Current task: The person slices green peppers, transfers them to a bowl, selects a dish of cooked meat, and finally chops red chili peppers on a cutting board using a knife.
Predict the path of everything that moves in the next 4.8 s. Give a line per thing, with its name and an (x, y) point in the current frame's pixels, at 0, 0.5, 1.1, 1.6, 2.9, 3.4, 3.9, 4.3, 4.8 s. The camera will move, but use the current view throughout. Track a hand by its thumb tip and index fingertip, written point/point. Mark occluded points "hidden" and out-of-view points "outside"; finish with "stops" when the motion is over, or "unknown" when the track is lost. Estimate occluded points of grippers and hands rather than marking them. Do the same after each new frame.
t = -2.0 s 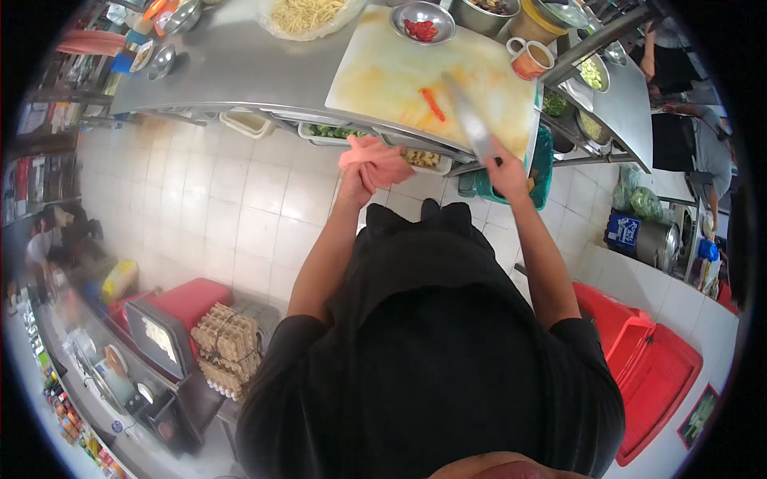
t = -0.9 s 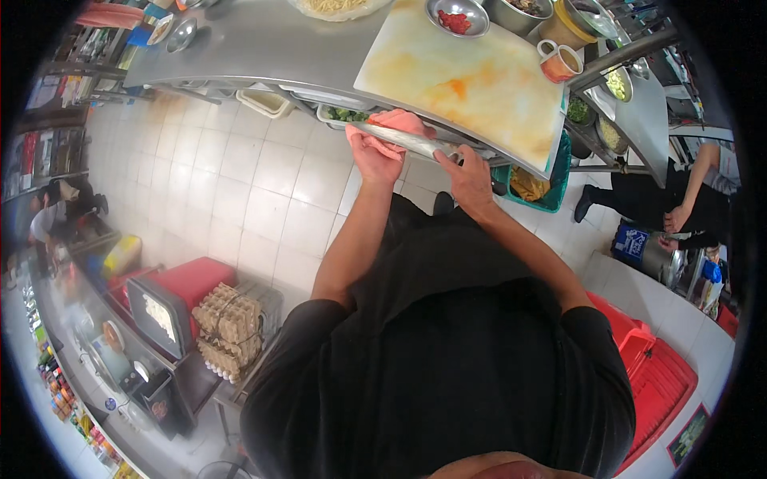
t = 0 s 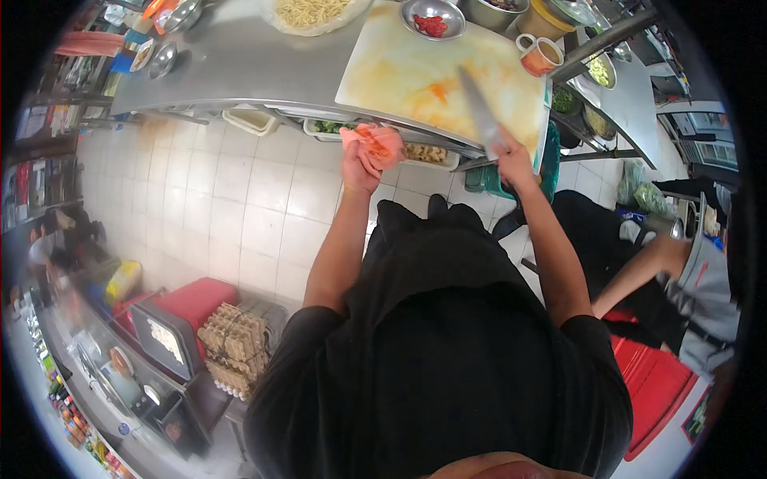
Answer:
large steel kitchen knife: (482, 116) (403, 141) (520, 123) (495, 106) (437, 168) (458, 146) (472, 145) (389, 144) (399, 166)
pink cleaning cloth: (374, 146) (368, 140) (357, 143) (368, 146) (356, 137) (366, 142) (359, 148) (355, 146) (345, 140)
left hand: (352, 138)/(367, 126) (344, 135)/(360, 122) (331, 140)/(345, 124) (336, 145)/(349, 128) (324, 138)/(341, 122) (338, 139)/(356, 124) (333, 144)/(350, 129) (327, 143)/(344, 128) (318, 143)/(339, 123)
right hand: (490, 147)/(494, 128) (439, 167)/(425, 147) (523, 156)/(529, 138) (505, 134)/(508, 115) (474, 191)/(464, 172) (473, 184)/(479, 160) (468, 175)/(476, 151) (409, 171)/(407, 143) (443, 197)/(429, 178)

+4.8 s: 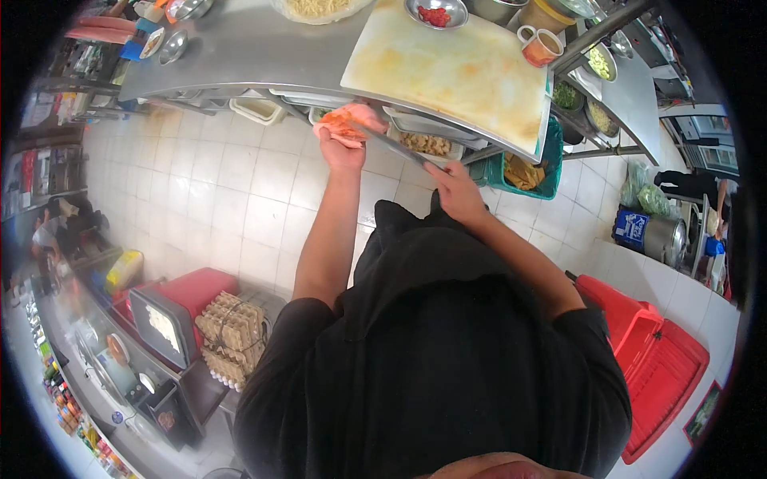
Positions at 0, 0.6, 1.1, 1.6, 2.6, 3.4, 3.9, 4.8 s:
large steel kitchen knife: (401, 148) (458, 133) (383, 134) (441, 164) (531, 113) (528, 74) (490, 81) (531, 72)
pink cleaning cloth: (349, 123) (367, 129) (352, 134) (363, 125) (469, 147) (404, 140) (392, 142) (393, 139)
left hand: (322, 125)/(344, 107) (338, 127)/(357, 112) (330, 131)/(348, 116) (337, 123)/(355, 107) (446, 129)/(461, 127) (374, 133)/(392, 122) (366, 137)/(382, 123) (365, 133)/(381, 121)
right hand: (445, 181)/(431, 161) (459, 169)/(470, 144) (412, 164)/(405, 136) (472, 200)/(465, 181) (544, 142)/(546, 128) (528, 103)/(532, 86) (517, 109)/(518, 93) (540, 94)/(540, 79)

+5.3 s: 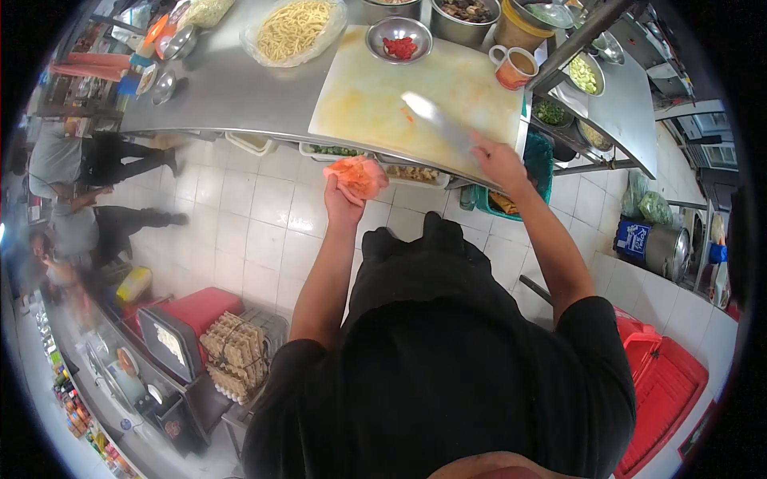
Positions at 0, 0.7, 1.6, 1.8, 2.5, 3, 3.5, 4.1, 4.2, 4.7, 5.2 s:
large steel kitchen knife: (446, 125) (380, 163) (382, 177) (433, 157) (389, 121) (391, 115) (349, 154) (343, 170) (354, 180) (346, 175) (490, 146)
pink cleaning cloth: (357, 176) (343, 168) (327, 151) (326, 157) (320, 164) (318, 163) (311, 162) (300, 164) (301, 167) (307, 165) (305, 178)
left hand: (331, 173)/(347, 159) (319, 163)/(337, 149) (303, 154)/(318, 135) (300, 160)/(315, 141) (296, 168)/(311, 150) (294, 166)/(308, 148) (286, 168)/(299, 150) (277, 171)/(292, 149) (276, 175)/(291, 152) (275, 172)/(293, 151) (280, 182)/(299, 161)
right hand: (476, 150)/(474, 132) (416, 184)/(411, 161) (425, 210)/(413, 193) (460, 198)/(455, 175) (419, 139)/(417, 118) (420, 137)/(417, 117) (385, 169)/(372, 148) (387, 199)/(368, 184) (398, 209)/(381, 193) (378, 197)/(378, 199) (490, 182)/(501, 164)

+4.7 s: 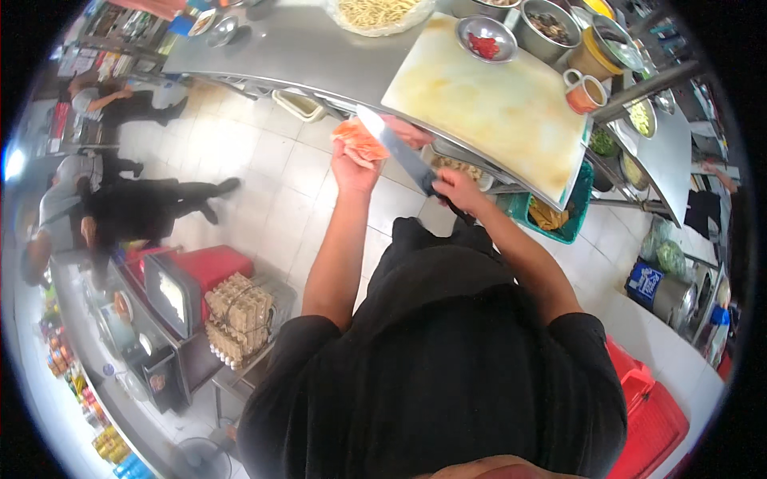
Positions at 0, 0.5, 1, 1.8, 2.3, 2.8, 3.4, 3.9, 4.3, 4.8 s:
large steel kitchen knife: (406, 157) (546, 159) (497, 149) (471, 146) (430, 148) (408, 126) (449, 168) (466, 118) (480, 113) (394, 144)
pink cleaning cloth: (368, 139) (363, 152) (376, 157) (381, 155) (372, 154) (366, 141) (354, 141) (357, 148) (357, 152) (350, 141)
left hand: (333, 140)/(355, 121) (336, 150)/(360, 133) (350, 153)/(372, 138) (354, 150)/(374, 138) (346, 149)/(367, 134) (337, 141)/(356, 123) (325, 147)/(344, 124) (327, 153)/(345, 133) (330, 152)/(352, 134) (322, 145)/(338, 127)
right hand: (435, 185)/(434, 187) (540, 193)/(553, 178) (513, 180)/(523, 163) (488, 181)/(497, 160) (448, 175)/(452, 153) (432, 162)/(430, 141) (475, 199)/(471, 180) (483, 144)/(486, 126) (487, 140)/(491, 123) (429, 172)/(419, 150)

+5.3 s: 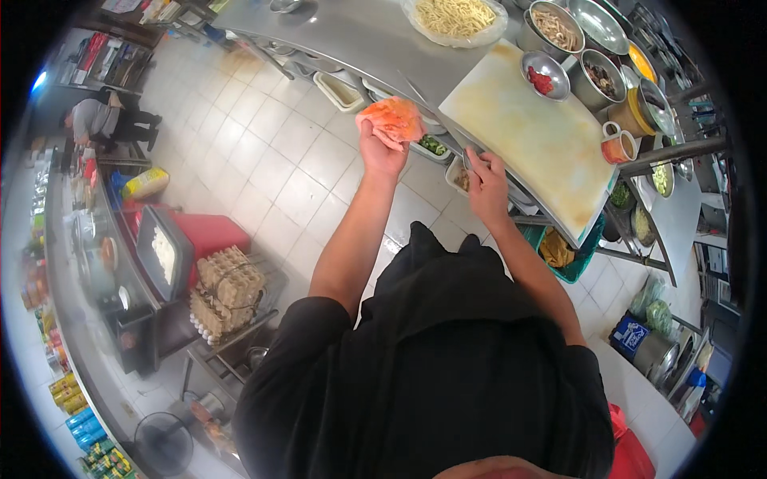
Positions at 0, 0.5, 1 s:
large steel kitchen knife: (441, 123) (530, 190) (547, 194)
pink cleaning cloth: (392, 121) (382, 138) (401, 143)
left hand: (361, 121)/(384, 103) (354, 136)/(374, 121) (368, 136)/(391, 125)
right hand: (471, 176)/(465, 154) (530, 235)/(538, 216) (535, 224)/(550, 209)

